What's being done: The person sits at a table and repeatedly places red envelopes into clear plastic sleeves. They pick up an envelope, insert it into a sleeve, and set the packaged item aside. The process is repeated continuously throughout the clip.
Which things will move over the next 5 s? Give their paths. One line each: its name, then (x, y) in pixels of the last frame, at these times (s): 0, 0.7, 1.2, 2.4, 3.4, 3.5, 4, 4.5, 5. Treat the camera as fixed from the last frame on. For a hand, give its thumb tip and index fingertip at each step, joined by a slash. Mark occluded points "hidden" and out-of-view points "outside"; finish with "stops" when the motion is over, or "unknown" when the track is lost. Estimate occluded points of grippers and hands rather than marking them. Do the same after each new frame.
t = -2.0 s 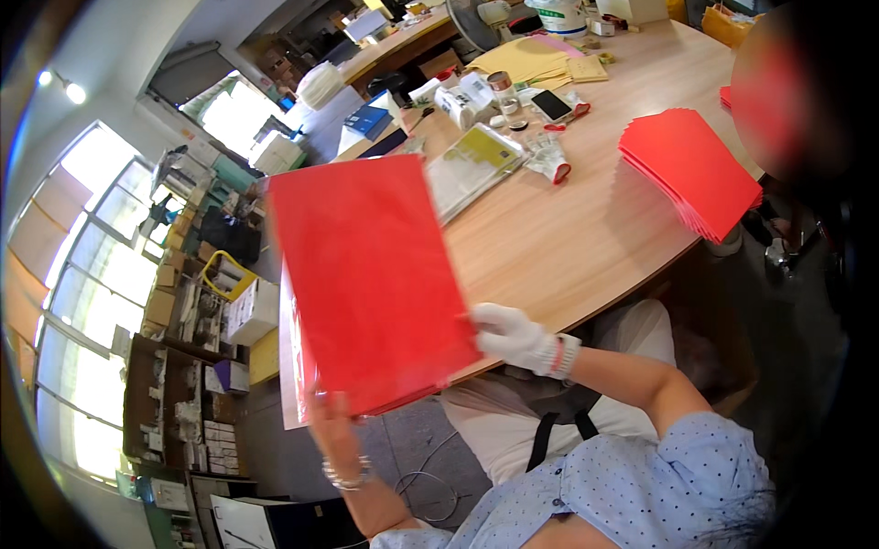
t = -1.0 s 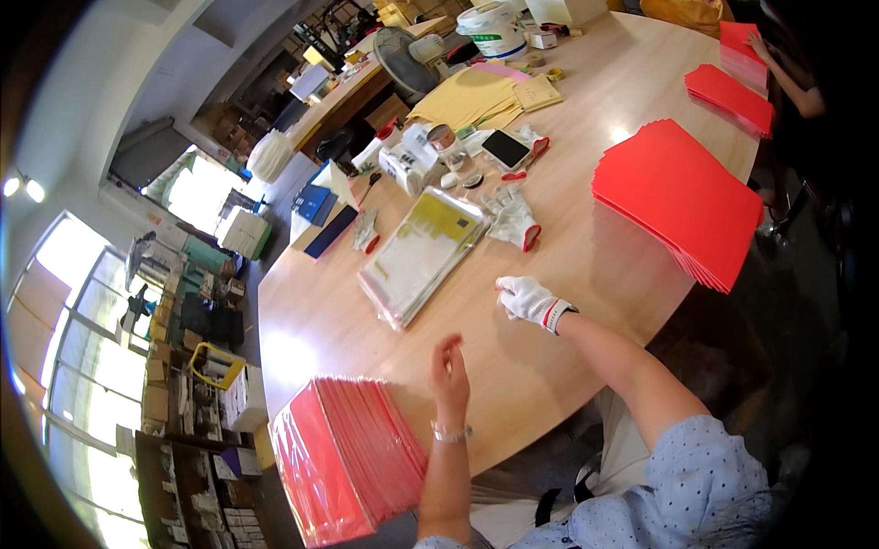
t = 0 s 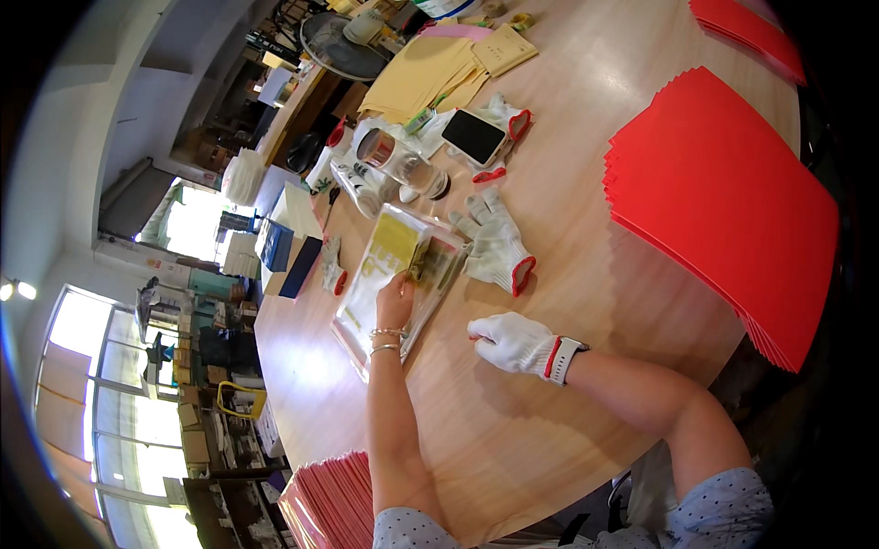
bunch of clear plastic sleeves: (401, 281) (327, 306) (345, 525) (530, 484) (543, 477) (541, 466) (487, 443) (474, 448) (474, 448)
red envelope: (728, 206) (728, 206) (728, 206) (728, 206) (728, 206) (728, 206) (728, 206) (745, 200) (757, 269)
left hand: (409, 281)/(409, 271) (301, 331)/(298, 321) (303, 507)/(266, 497) (469, 413)/(480, 387) (485, 409)/(500, 386) (482, 399)/(484, 383) (451, 332)/(446, 314) (486, 434)/(476, 418) (529, 476)/(519, 477)
right hand: (478, 342)/(480, 339) (481, 338)/(480, 333) outside/(441, 517) (615, 447)/(598, 423) (651, 442)/(624, 421) (636, 447)/(608, 422) (571, 447)/(577, 415) (798, 354)/(800, 328) (798, 408)/(811, 391)

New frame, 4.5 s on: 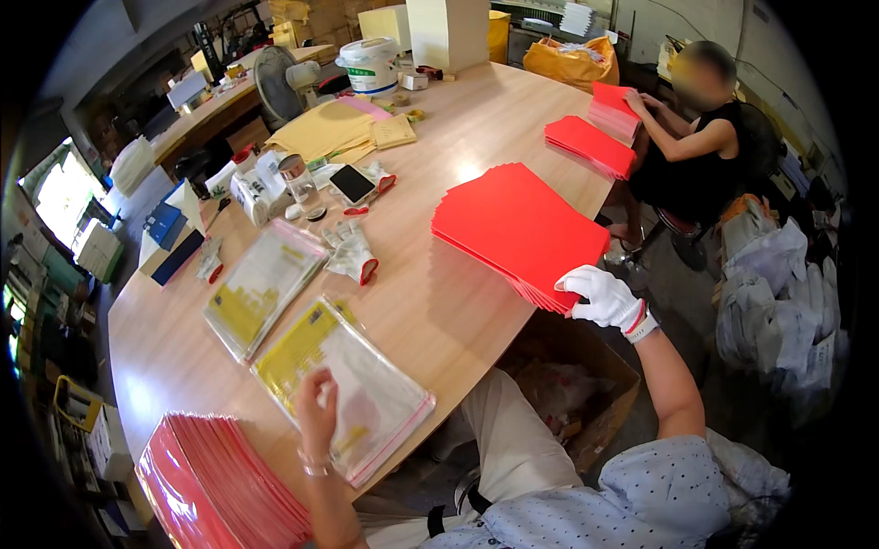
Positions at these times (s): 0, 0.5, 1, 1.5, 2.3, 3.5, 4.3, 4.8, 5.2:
red envelope: (522, 229) (528, 264) (535, 270) (448, 414) (443, 430) (374, 393) (373, 398) (384, 396) (376, 403)
clear plastic sleeve: hidden (332, 383) (337, 379) (327, 385) (360, 390) (371, 395) (373, 398) (384, 397) (375, 404)
left hand: (333, 387)/(324, 374) (372, 436)/(364, 442) (373, 429)/(352, 428) (345, 431)/(335, 430) (453, 435)/(443, 423) (394, 489)/(400, 480) (385, 474)/(382, 483) (373, 476)/(384, 478) (372, 480)/(359, 469)
right hand: (573, 307)/(567, 289) (586, 335)/(592, 320) (612, 305)/(603, 295) (534, 415)/(519, 408) (524, 452)/(513, 446) (585, 376)/(592, 377) (466, 391)/(470, 391) (468, 404)/(463, 392) (463, 434)/(445, 417)

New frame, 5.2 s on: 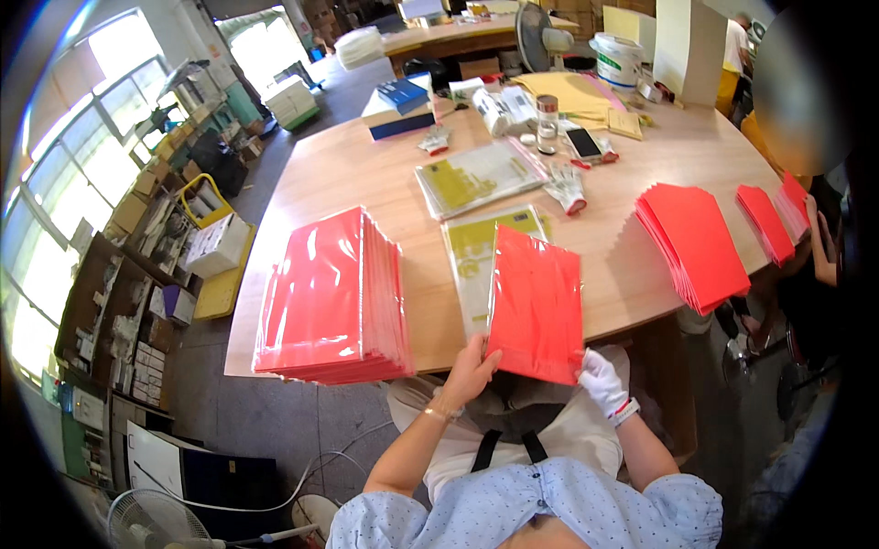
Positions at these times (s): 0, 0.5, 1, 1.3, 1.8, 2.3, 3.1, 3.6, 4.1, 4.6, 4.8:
red envelope: (536, 305) (314, 286) stops
clear plastic sleeve: (536, 305) (314, 286) stops
red envelope: (698, 242) (698, 242) (698, 242) (706, 239) (690, 273) (576, 377) (582, 345) (568, 355) (542, 303) stops
clear plastic sleeve: hidden (513, 278) (513, 278) (513, 278) (506, 274) (510, 270) (503, 266) (528, 312) (540, 304) stops
left hand: (501, 352)/(494, 340) (257, 347)/(254, 332) (272, 400)/(267, 380) (466, 371)/(472, 352) (495, 309)/(492, 307) (493, 304)/(492, 301) (500, 324)/(491, 306) (566, 393)/(567, 378) (515, 381)/(526, 379) (503, 384)/(521, 390) (498, 387)/(494, 376)
right hand: (578, 372)/(574, 350) (354, 329)/(352, 325) (683, 309)/(689, 289) (712, 301)/(716, 289) (733, 336)/(722, 341) (646, 389)/(638, 373) (636, 395)/(632, 388) (604, 407)/(596, 401) (550, 381)/(550, 379) (717, 353)/(715, 355) (652, 405)/(655, 391)

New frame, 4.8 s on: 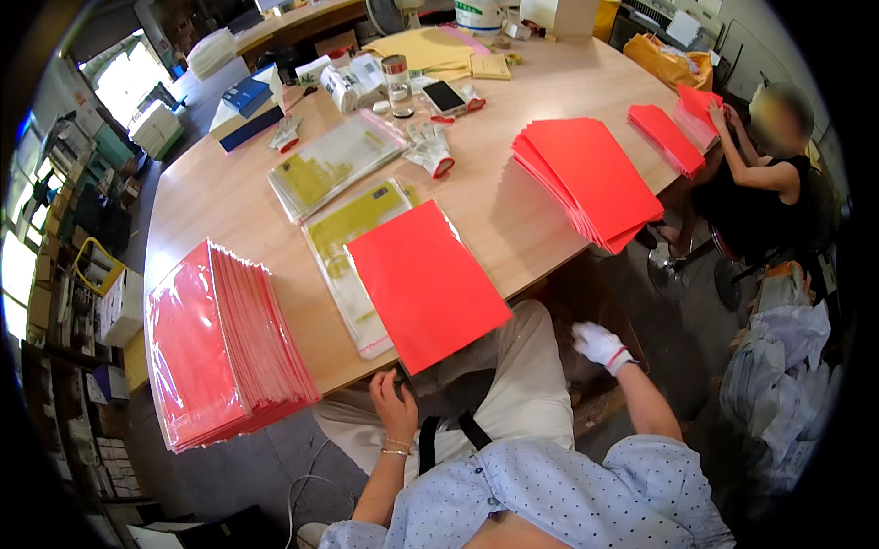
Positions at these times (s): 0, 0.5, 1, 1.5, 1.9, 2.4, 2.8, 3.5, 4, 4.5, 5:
red envelope: (427, 285) (422, 286) (356, 304) (195, 343) (189, 350) stops
clear plastic sleeve: (427, 285) (422, 286) (353, 304) (195, 343) (189, 350) stops
red envelope: (592, 176) (592, 176) (592, 176) (592, 176) (592, 176) (598, 178) (590, 201) (470, 326) (470, 324) (428, 281) (424, 280)
clear plastic sleeve: hidden hidden hidden (383, 263) (383, 263) (383, 263) (379, 263) (372, 255) (378, 261) (420, 275) (423, 280)
left hand: (407, 382)/(399, 373) (403, 363)/(400, 371) (331, 392)/(328, 380) (167, 428)/(159, 411) (182, 474)/(194, 459) (383, 321)/(378, 300) (372, 304)/(372, 302) (356, 302)/(348, 298) (399, 322)/(371, 305) (479, 360)/(479, 352) (416, 374)/(434, 369)
right hand: (581, 345)/(579, 330) (502, 309)/(508, 311) (447, 347)/(431, 332) (238, 380)/(234, 374) (570, 253)/(571, 233) (606, 252)/(611, 246) (643, 251)/(634, 259) (550, 350)/(537, 340) (547, 358)/(539, 350) (490, 330)/(483, 331) (431, 379)/(430, 373)

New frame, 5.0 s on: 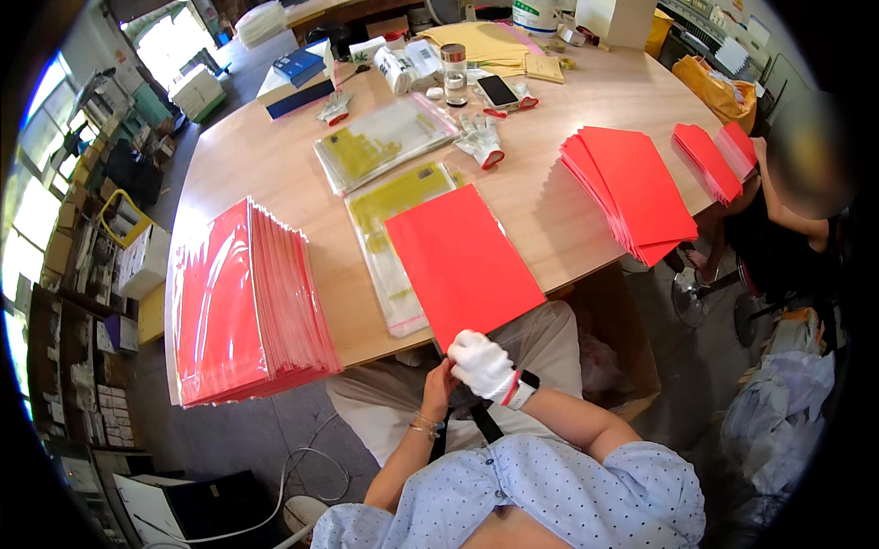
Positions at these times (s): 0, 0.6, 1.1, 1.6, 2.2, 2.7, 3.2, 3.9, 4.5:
red envelope: (463, 266) (458, 272) (456, 275) (420, 281) (237, 296) (215, 304) stops
clear plastic sleeve: (463, 266) (458, 272) (456, 275) (420, 281) (237, 296) (215, 304) stops
red envelope: (637, 185) (637, 185) (637, 185) (637, 185) (637, 185) (640, 186) (641, 216) (513, 331) (518, 315)
clear plastic sleeve: hidden hidden hidden hidden (440, 245) (440, 245) (423, 243) stops
left hand: (441, 359)/(460, 357) (415, 364)/(410, 360) (426, 351)/(421, 357) (398, 360)/(390, 344) (182, 372)/(177, 354) (337, 412)/(330, 389) (416, 293)/(411, 287) (406, 280)/(405, 271) (415, 288)/(409, 274)
right hand: (458, 365)/(458, 359) (595, 348)/(597, 336) (532, 308)/(538, 311) (497, 336)/(487, 315) (297, 325)/(284, 320) (638, 243)/(642, 226) (649, 296)/(659, 288) (591, 345)/(578, 328) (585, 351)/(578, 342)

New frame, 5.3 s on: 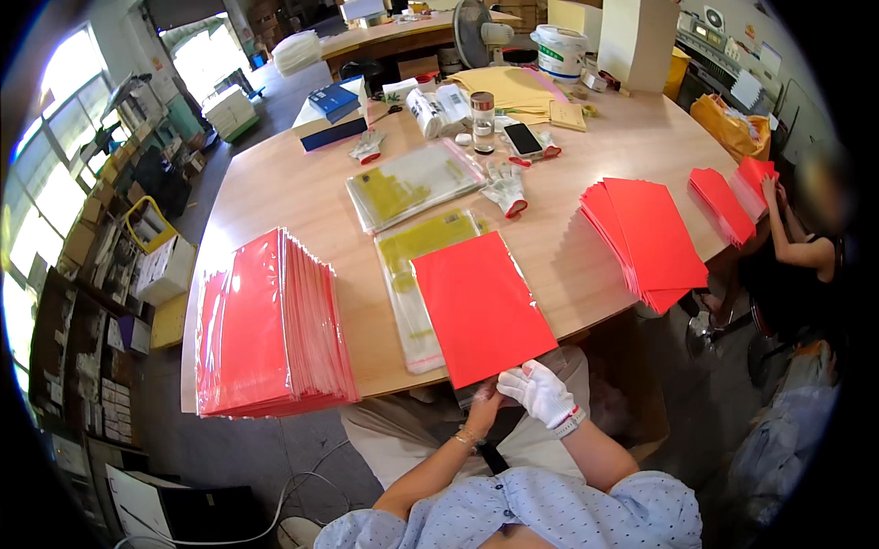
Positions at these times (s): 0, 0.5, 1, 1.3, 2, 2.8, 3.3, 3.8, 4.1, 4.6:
red envelope: (482, 307) (482, 309) (481, 312) (482, 315) (475, 322) (244, 321) stops
clear plastic sleeve: (479, 307) (482, 309) (481, 312) (482, 315) (475, 322) (244, 321) stops
red envelope: (654, 235) (654, 235) (654, 235) (654, 235) (654, 235) (654, 235) (665, 228) (649, 272) (638, 290) (528, 363)
left hand: (503, 387)/(503, 374) (446, 392)/(464, 388) (446, 400)/(439, 389) (460, 395)/(453, 392) (435, 375)/(432, 368) (188, 396)/(178, 382) (399, 385)/(395, 357) (439, 321)/(437, 319) (432, 318)/(433, 315) (425, 319)/(421, 319)
right hand: (529, 366)/(521, 367) (468, 403)/(465, 398) (598, 385)/(597, 375) (555, 362)/(556, 358) (531, 372)/(524, 359) (409, 350)/(392, 341) (657, 273)/(662, 269) (687, 339)/(682, 345) (679, 327)/(677, 317) (598, 386)/(591, 375)

